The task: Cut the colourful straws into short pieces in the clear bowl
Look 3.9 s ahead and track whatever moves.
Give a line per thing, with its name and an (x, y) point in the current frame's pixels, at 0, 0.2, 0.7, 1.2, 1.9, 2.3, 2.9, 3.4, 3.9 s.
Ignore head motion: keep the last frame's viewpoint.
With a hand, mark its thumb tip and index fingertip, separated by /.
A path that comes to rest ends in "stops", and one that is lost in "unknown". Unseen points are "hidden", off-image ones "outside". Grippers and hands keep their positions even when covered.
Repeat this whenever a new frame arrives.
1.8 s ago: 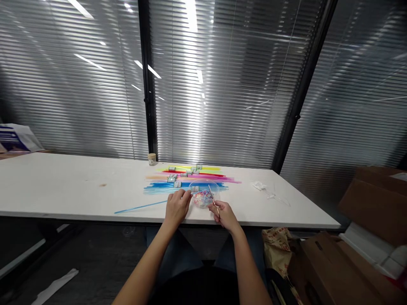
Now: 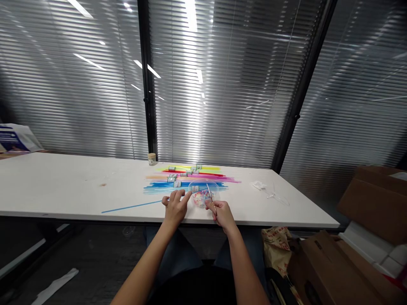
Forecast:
metal scissors: (212, 200) (212, 200) (225, 196) (212, 202) stops
right hand: (206, 200)/(206, 211) (206, 200)/(208, 212) (220, 195)/(217, 204) (206, 202)/(206, 212) (205, 201)/(203, 211) stops

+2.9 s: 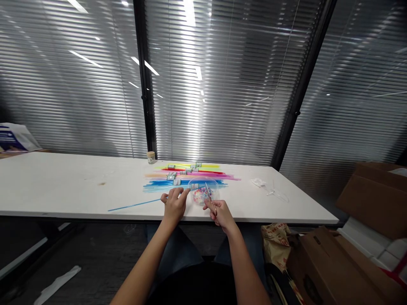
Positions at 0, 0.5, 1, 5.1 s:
metal scissors: (211, 200) (209, 200) (209, 200) (242, 175)
right hand: (204, 199)/(204, 210) (203, 199)/(202, 211) (202, 199)/(202, 210) (230, 186)/(224, 187)

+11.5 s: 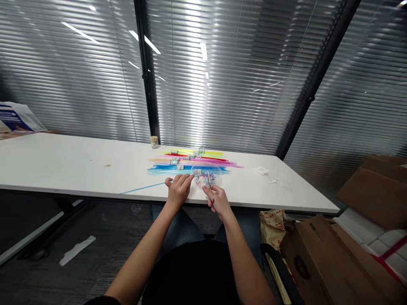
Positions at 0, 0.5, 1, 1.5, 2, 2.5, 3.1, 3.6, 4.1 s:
right hand: (203, 186)/(206, 193) (204, 186)/(204, 197) (205, 186)/(204, 196) (201, 188)/(201, 198) stops

